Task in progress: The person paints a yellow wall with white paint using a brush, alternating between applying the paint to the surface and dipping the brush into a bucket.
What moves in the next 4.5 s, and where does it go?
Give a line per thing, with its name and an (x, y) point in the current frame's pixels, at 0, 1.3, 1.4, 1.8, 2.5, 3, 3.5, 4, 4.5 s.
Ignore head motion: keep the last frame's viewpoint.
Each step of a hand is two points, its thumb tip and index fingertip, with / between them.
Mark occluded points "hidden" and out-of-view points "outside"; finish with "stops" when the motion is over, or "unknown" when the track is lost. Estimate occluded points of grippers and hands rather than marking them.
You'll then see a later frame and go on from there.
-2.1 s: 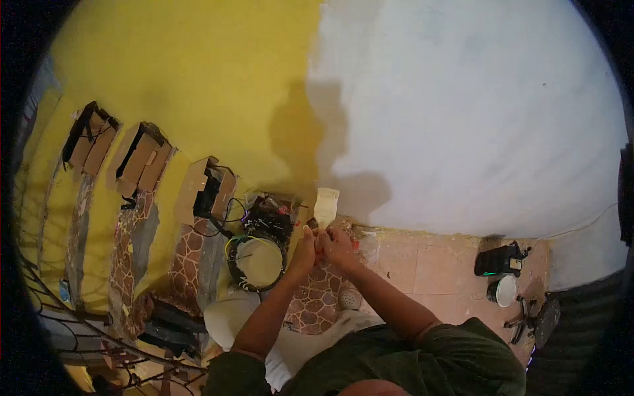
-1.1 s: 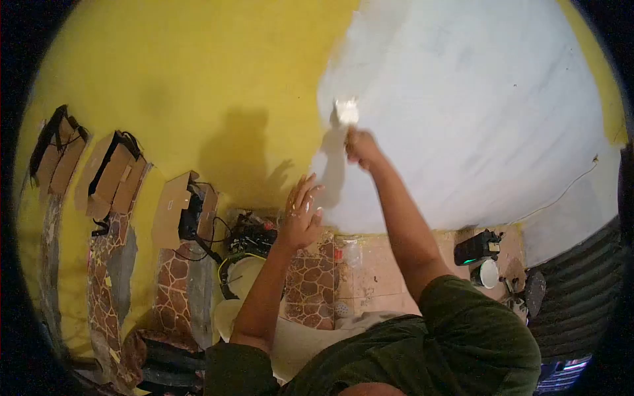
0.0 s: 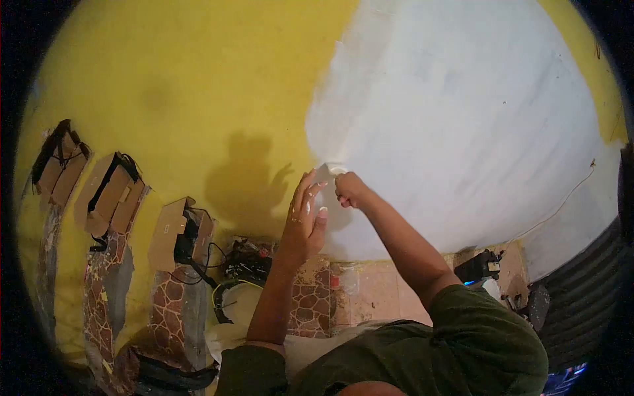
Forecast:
paintbrush with yellow and red handle: (338, 172) (379, 19) (371, 64) (372, 82) (367, 107) outside (325, 179) (336, 69) (332, 179)
left hand: (325, 206)/(324, 185) (343, 215)/(344, 191) (343, 214)/(344, 191) (357, 210)/(350, 177) (422, 125)/(391, 69) (429, 145)/(390, 91) (371, 202)/(336, 165) (351, 209)/(330, 176) (321, 232)/(312, 213)
right hand: (337, 180)/(337, 186) (375, 34)/(375, 39) (356, 81)/(359, 86) (370, 97)/(378, 95) (359, 118)/(357, 122) outside (318, 206)/(324, 203) (326, 86)/(328, 91) (326, 199)/(330, 201)

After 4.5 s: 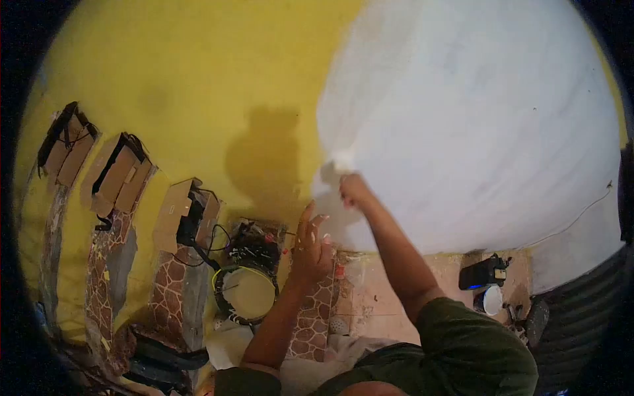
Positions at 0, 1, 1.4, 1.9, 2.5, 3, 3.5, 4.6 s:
paintbrush with yellow and red handle: (345, 170) (357, 122) (326, 184) (287, 277) (255, 296) (256, 291) (240, 302) hidden
left hand: (325, 233)/(317, 210) (321, 256)/(318, 234) (295, 261)/(281, 235) (232, 282)/(228, 273) (226, 279)/(221, 271) (223, 273)/(219, 264) (227, 268)/(223, 262) (230, 281)/(224, 275)
right hand: (336, 191)/(340, 193) (355, 125)/(353, 138) (319, 204)/(323, 206) (294, 283)/(296, 282) (254, 299)/(258, 305) (255, 287)/(256, 291) (243, 308)/(247, 308) (251, 315)/(258, 311)

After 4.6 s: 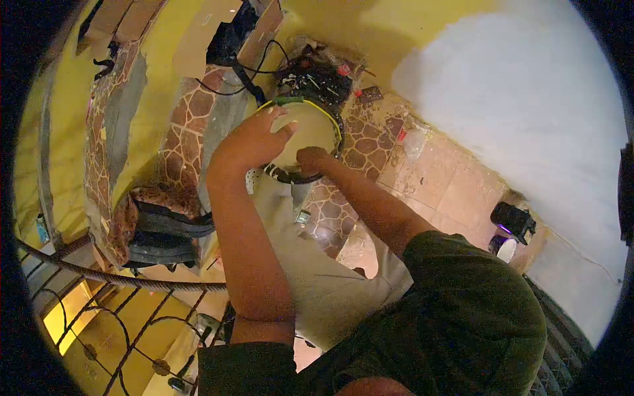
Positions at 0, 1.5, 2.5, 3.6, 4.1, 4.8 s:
paintbrush with yellow and red handle: hidden outside hidden hidden (538, 65) (578, 111)
left hand: (292, 127)/(279, 113) (434, 101)/(438, 88) (451, 87)/(456, 69) (485, 116)/(501, 86) (525, 105)/(517, 110) (576, 145)/(570, 134)
right hand: (295, 169)/(304, 164) (525, 1)/(524, 12) unknown

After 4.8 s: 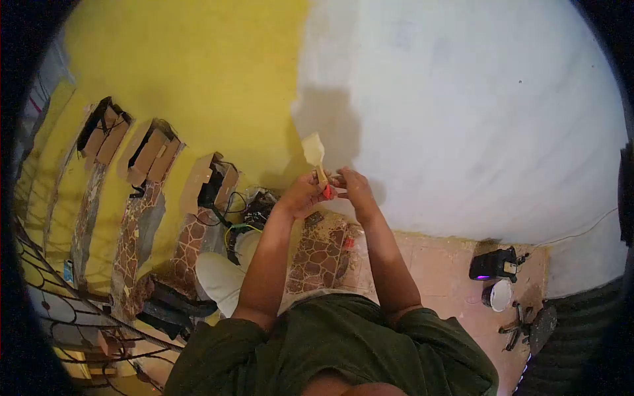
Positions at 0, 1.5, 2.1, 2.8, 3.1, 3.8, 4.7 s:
paintbrush with yellow and red handle: (317, 163) (329, 152) (330, 66) (333, 20) (318, 19) outside (261, 221)
left hand: (325, 179)/(331, 176) (307, 186)/(310, 192) (272, 127)/(293, 132) (255, 106)/(280, 112) (248, 96)/(276, 98) (250, 107)/(278, 109) (186, 199)/(201, 197)
right hand: (346, 167)/(336, 173) (329, 154)/(322, 165) (333, 67)/(328, 87) (335, 17)/(341, 11) (309, 37)/(310, 49) outside (262, 223)/(258, 229)

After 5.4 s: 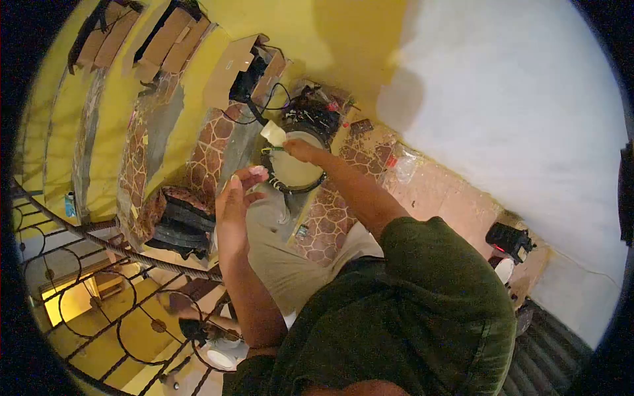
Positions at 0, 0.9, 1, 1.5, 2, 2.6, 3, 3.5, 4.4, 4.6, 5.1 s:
paintbrush with yellow and red handle: (281, 140) (368, 150) (371, 152) (372, 157) (382, 160) (434, 123) (558, 24) hidden hidden hidden hidden
black paint bucket with yellow handle: (295, 162) (374, 166) (373, 165) (366, 166) stops
left hand: (232, 178)/(254, 171) (302, 174)/(321, 176) (312, 177)/(327, 184) (343, 184)/(351, 192) (363, 199)/(360, 201) (410, 137)/(403, 137) (507, 75)/(490, 76) unknown
right hand: (281, 144)/(286, 154) (368, 153)/(368, 161) (370, 155)/(369, 164) (371, 160)/(370, 167) (381, 169)/(375, 171) (430, 140)/(427, 137) (566, 60)/(571, 45) unknown

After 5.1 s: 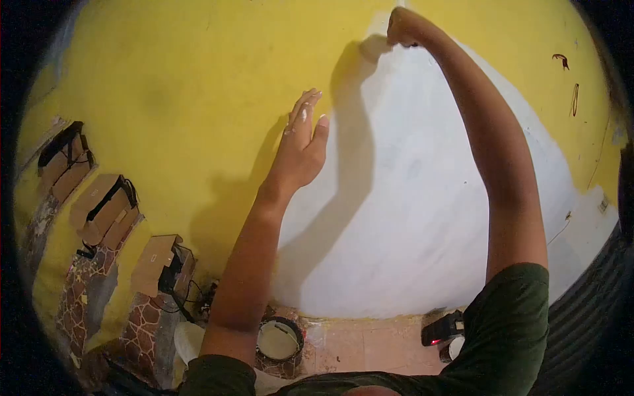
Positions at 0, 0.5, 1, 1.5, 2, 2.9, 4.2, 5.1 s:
paintbrush with yellow and red handle: (379, 40) (368, 59) (387, 80) (389, 38) (350, 163) (328, 156) (324, 184) (290, 352)
left hand: (320, 117)/(316, 95) (313, 124)/(304, 103) (338, 148)/(318, 130) (358, 156)/(334, 137) (348, 186)/(326, 166) (341, 227)/(324, 208) (340, 253)/(324, 234) (256, 328)/(250, 323)
right hand: (391, 41)/(399, 39) (354, 74)/(356, 76) (388, 85)/(396, 83) (395, 47)/(395, 47) (349, 174)/(350, 172) (321, 159)/(309, 171) (322, 188)/(325, 190) (290, 353)/(293, 357)

